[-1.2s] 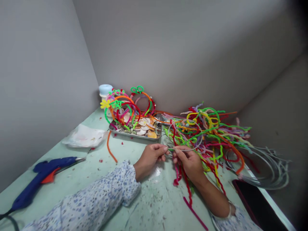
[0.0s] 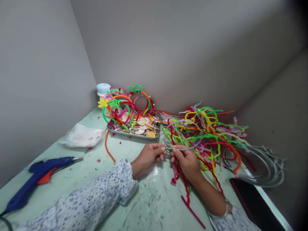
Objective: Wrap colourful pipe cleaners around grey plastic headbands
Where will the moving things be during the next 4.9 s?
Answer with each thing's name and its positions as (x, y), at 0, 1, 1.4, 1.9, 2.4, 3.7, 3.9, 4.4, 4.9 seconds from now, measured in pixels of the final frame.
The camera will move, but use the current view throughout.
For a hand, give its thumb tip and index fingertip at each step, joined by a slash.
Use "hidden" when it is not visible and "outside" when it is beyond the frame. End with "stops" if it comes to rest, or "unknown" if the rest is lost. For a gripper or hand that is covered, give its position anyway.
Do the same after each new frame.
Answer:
grey plastic headband: (200, 144) (211, 167) (213, 163) (206, 161) (189, 139) (168, 107) (165, 114) (197, 86) (167, 117)
green pipe cleaner: hidden hidden hidden (190, 142) (186, 138) (194, 135) (190, 143) (249, 140) (189, 146)
left hand: (168, 148)/(167, 152) (170, 150)/(168, 150) (169, 151)/(168, 151) (167, 152)/(169, 156) (168, 148)/(166, 151) (163, 156)/(160, 156) (162, 164)/(159, 163) (181, 147)/(181, 154) (167, 162)/(164, 162)
right hand: (173, 148)/(171, 148) (174, 147)/(172, 150) (176, 146)/(173, 150) (175, 148)/(171, 148) (176, 146)/(173, 141) (164, 155)/(164, 155) (164, 163)/(163, 161) (169, 164)/(168, 158) (172, 165)/(170, 166)

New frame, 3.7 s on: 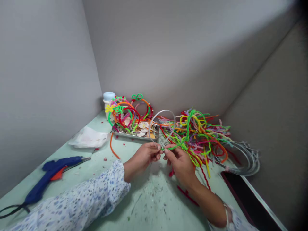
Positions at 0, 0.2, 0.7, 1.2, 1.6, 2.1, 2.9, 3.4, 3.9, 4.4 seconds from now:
grey plastic headband: (166, 110) (164, 116) (186, 95) (165, 119) (168, 122) (164, 121) (184, 135) (188, 136) (189, 135) (190, 135)
green pipe cleaner: (187, 132) (185, 138) (223, 130) (184, 142) (188, 139) (183, 139) (180, 138) (182, 139) (183, 137) (186, 136)
left hand: (164, 150)/(161, 150) (163, 156)/(161, 156) (177, 140)/(178, 144) (167, 156)/(165, 156) (166, 159)/(166, 159) (167, 159)/(166, 159) (169, 158)/(167, 156) stops
right hand: (165, 149)/(164, 150) (165, 155)/(164, 155) (169, 157)/(168, 153) (171, 158)/(169, 160) (169, 159)/(168, 159) (171, 158)/(170, 154) (177, 153)/(176, 156) (176, 154)/(176, 156) stops

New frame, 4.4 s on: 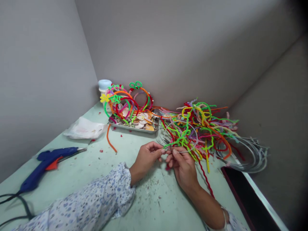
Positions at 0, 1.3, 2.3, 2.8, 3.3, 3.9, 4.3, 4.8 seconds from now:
grey plastic headband: (192, 128) (198, 132) (195, 134) (192, 135) (194, 134) (195, 133) (197, 136) (199, 134)
green pipe cleaner: (187, 130) (188, 128) (185, 126) (185, 129) (189, 131) (193, 141) (190, 136) (193, 137)
left hand: (168, 150)/(164, 150) (164, 152)/(161, 150) (165, 147)/(162, 153) (163, 148)/(161, 155) (163, 151)/(163, 156) (162, 152)/(161, 158) (162, 147)/(161, 149) (163, 152)/(165, 149)
right hand: (175, 151)/(173, 151) (172, 154)/(170, 152) (171, 153)/(168, 152) (170, 155)/(167, 154) (171, 155)/(168, 154) (171, 155)/(168, 154) (174, 151)/(173, 150) (174, 150)/(173, 150)

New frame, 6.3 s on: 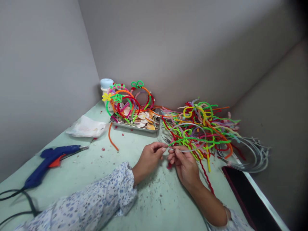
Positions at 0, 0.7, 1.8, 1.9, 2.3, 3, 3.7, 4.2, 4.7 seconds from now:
grey plastic headband: (203, 130) (204, 131) (204, 132) (204, 132) (203, 132) (199, 133) (187, 124) (184, 124) (199, 150)
green pipe cleaner: (199, 141) (198, 143) (195, 145) (195, 145) (193, 146) (189, 148) (179, 152) (180, 151) (159, 180)
left hand: (168, 148)/(169, 146) (169, 149)/(169, 148) (169, 148)/(168, 152) (169, 148)/(168, 153) (167, 147)/(166, 153) (166, 148)/(163, 154) (162, 140)/(159, 147) (161, 139)/(158, 145) (166, 144)/(165, 149)
right hand: (177, 150)/(175, 149) (177, 150)/(176, 149) (177, 150)/(175, 149) (176, 150)/(175, 148) (176, 150)/(174, 149) (175, 149)/(172, 145) (174, 148)/(172, 143) (190, 143)/(190, 139) (176, 150)/(175, 156)

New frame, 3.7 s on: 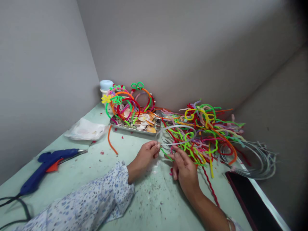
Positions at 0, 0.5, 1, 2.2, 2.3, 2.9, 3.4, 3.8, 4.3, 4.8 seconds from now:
grey plastic headband: (189, 128) (186, 128) (202, 156) (196, 174) (196, 178) (199, 178) (207, 153) (206, 144) (206, 141) (208, 140)
green pipe cleaner: (180, 157) (181, 155) (159, 187) (157, 186) (157, 187) (163, 188) (190, 181) (204, 174) (202, 159) (201, 159)
left hand: (162, 144)/(159, 151) (161, 143)/(158, 149) (166, 149)/(165, 154) (164, 151)/(163, 158) (164, 152)/(163, 158) (165, 151)/(165, 155) (167, 152)/(166, 149) (167, 150)/(167, 149) stops
right hand: (175, 153)/(173, 147) (191, 148)/(192, 143) (177, 156)/(176, 162) (173, 154)/(168, 155) (172, 154)/(168, 155) (175, 152)/(170, 154) (175, 151)/(172, 156) (176, 153)/(174, 156) (174, 154)/(173, 157) (175, 156)/(173, 158)

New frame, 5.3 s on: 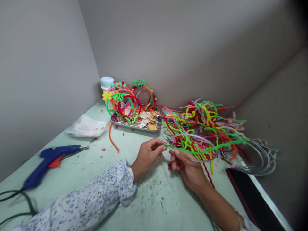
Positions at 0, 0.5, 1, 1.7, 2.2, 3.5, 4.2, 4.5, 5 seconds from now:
grey plastic headband: (209, 142) (206, 150) (202, 159) (203, 165) (201, 173) (206, 167) (208, 180) (208, 180) (208, 184)
green pipe cleaner: (207, 151) (210, 155) (201, 162) (199, 164) (197, 165) (200, 167) (199, 164) stops
left hand: (166, 147)/(166, 146) (168, 148)/(166, 147) (167, 148)/(165, 148) (165, 149)/(165, 149) (167, 148)/(165, 150) (169, 149)/(168, 152) (170, 149)/(170, 152) (169, 148)/(169, 151) (168, 148)/(169, 149)
right hand: (176, 150)/(170, 153) (175, 150)/(170, 155) (174, 151)/(170, 158) (173, 151)/(170, 155) (173, 152)/(170, 157) (176, 153)/(172, 147) (175, 152)/(173, 147) (175, 152)/(172, 148) (174, 152)/(170, 149)

